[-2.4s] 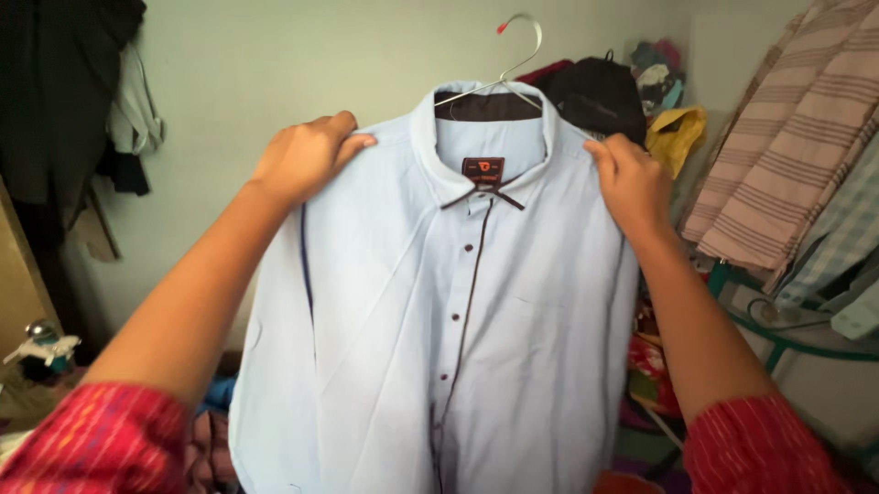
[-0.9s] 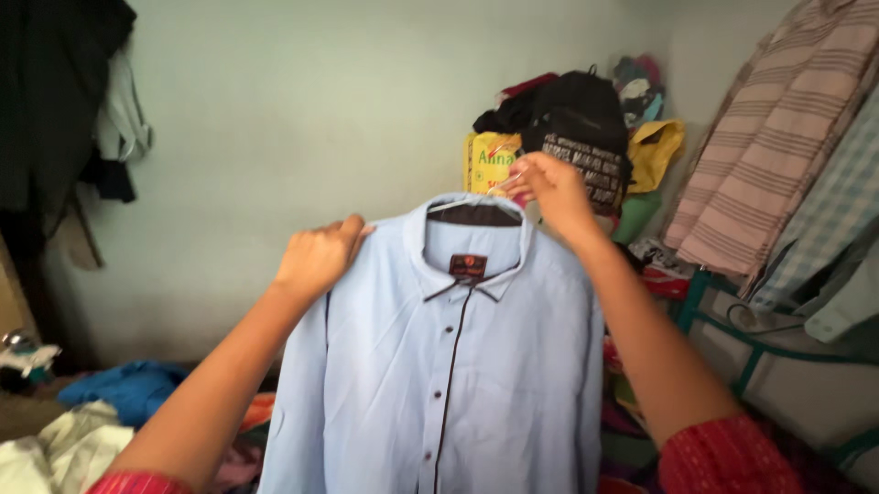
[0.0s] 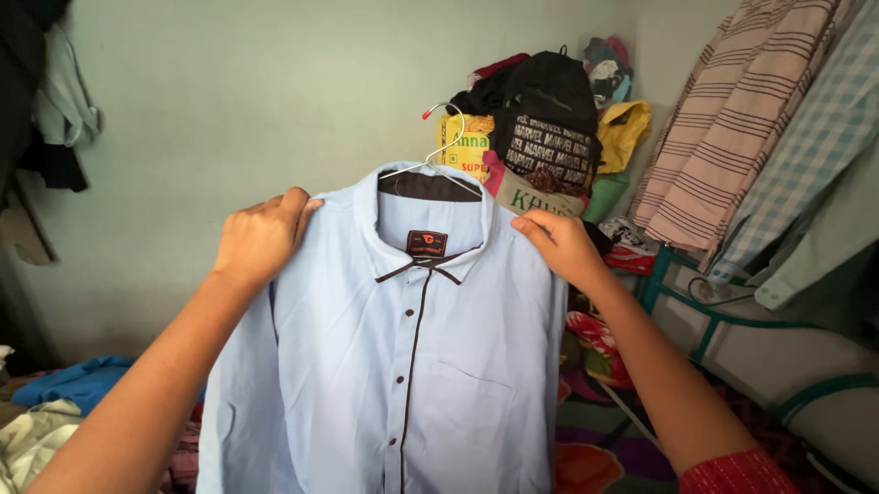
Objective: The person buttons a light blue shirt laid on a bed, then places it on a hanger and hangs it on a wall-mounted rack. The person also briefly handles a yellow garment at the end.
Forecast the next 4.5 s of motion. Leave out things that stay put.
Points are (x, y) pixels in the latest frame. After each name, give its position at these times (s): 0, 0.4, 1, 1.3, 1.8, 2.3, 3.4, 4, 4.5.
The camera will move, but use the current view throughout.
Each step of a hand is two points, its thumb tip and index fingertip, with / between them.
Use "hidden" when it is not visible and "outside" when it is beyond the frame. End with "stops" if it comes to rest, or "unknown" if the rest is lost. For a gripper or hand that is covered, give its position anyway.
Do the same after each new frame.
light blue shirt: (401, 350) (415, 353) (503, 365) (578, 335) (855, 375) outside hidden hidden outside
wire hanger with red tip: (427, 163) (431, 164) (530, 172) (618, 110) outside outside hidden hidden outside
left hand: (317, 203)/(291, 212) (322, 214)/(298, 219) (419, 240)/(402, 237) (471, 200)/(459, 201) (685, 267)/(692, 260) outside outside outside outside
right hand: (517, 224)/(521, 225) (528, 219)/(539, 226) (643, 219)/(656, 229) (753, 166)/(770, 182) outside unknown

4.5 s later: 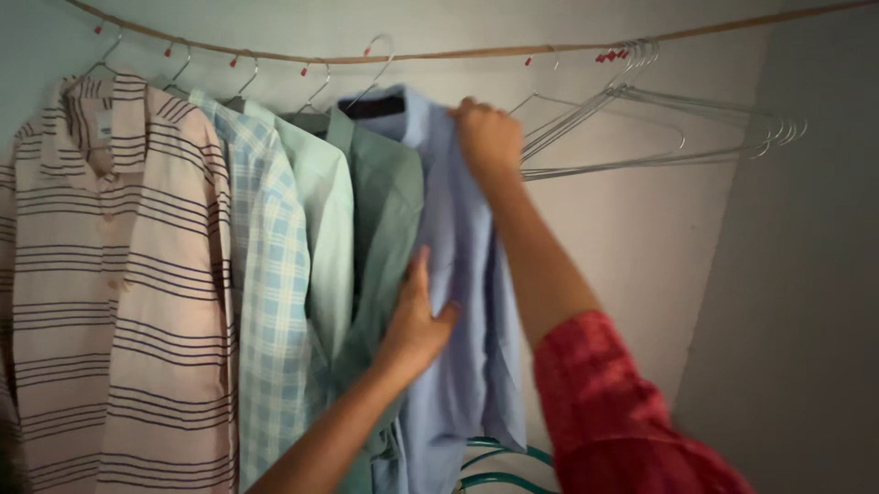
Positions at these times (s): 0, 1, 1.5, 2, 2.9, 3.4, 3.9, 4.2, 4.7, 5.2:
light blue shirt: (460, 274) (444, 248) (444, 248) (444, 248) (444, 248) (444, 248) hidden hidden hidden hidden
wire hanger with red tip: (371, 86) (314, 78) (314, 78) hidden hidden hidden hidden hidden hidden hidden
wire hanger with red tip: (536, 96) (495, 32) (544, 59) (636, 212) outside outside hidden hidden hidden hidden
left hand: (455, 301)/(421, 246) (394, 239)/(384, 194) (404, 264)/(391, 210) (476, 311)/(504, 244) outside unknown
right hand: (454, 111)/(471, 117) (548, 71)/(552, 72) (624, 94)/(618, 101) (719, 259)/(709, 263) outside outside unknown

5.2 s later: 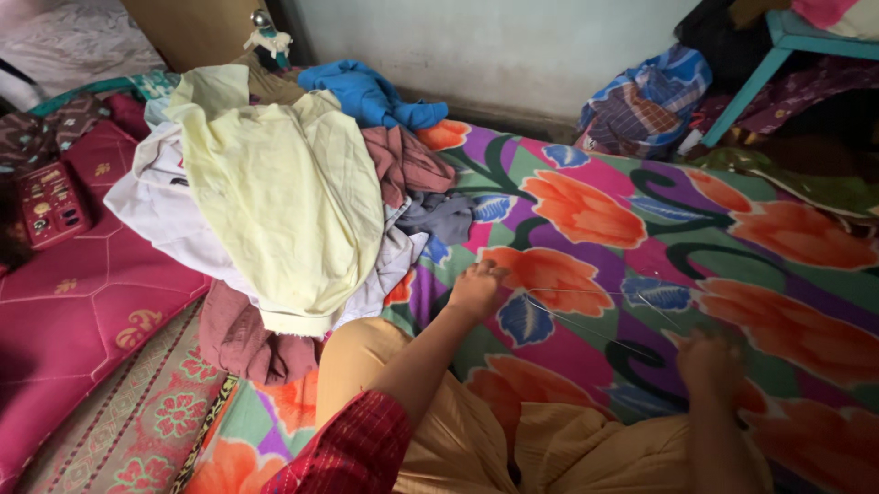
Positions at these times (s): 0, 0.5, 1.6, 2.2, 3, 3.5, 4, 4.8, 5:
wire hanger with red tip: (614, 294) (641, 296) (658, 312) (668, 312) (668, 312) (668, 312) (668, 312) (720, 268) (746, 273)
pale yellow shirt: (282, 206) (282, 206) (459, 121) (460, 296) (449, 292) (499, 304) (502, 309) (506, 296) (504, 290)
left hand: (498, 291)/(506, 268) (391, 253)/(391, 219) (522, 107)/(541, 68) (545, 323)/(551, 297) (504, 315)/(526, 300) (459, 247)/(469, 233) (493, 310)/(492, 282) (487, 272)/(481, 267) (462, 242)/(464, 239)
right hand: (675, 336)/(691, 325) (658, 326)/(654, 318) (669, 327)/(667, 318) (595, 342)/(592, 318) (594, 331)/(586, 324) (709, 323)/(699, 321) (674, 373)/(709, 363) (728, 352)/(718, 350) (751, 352)/(740, 353)

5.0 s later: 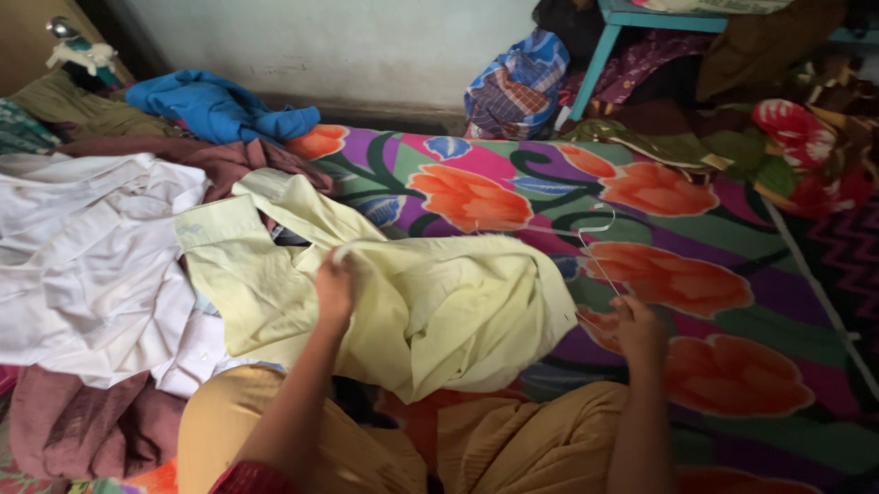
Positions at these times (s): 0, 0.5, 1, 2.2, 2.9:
wire hanger with red tip: (580, 236) (733, 224) (552, 200) (538, 250) (484, 257)
pale yellow shirt: (398, 295) (380, 295) (377, 300) (394, 291) (382, 301)
left hand: (344, 256)/(348, 253) (300, 258)/(301, 262) (336, 276)/(324, 258) (377, 176)/(378, 161) (453, 292)/(456, 254)
right hand: (619, 299)/(613, 302) (673, 293)/(659, 285) (597, 278)/(578, 281) (553, 342)/(535, 325) (514, 353)/(501, 352)

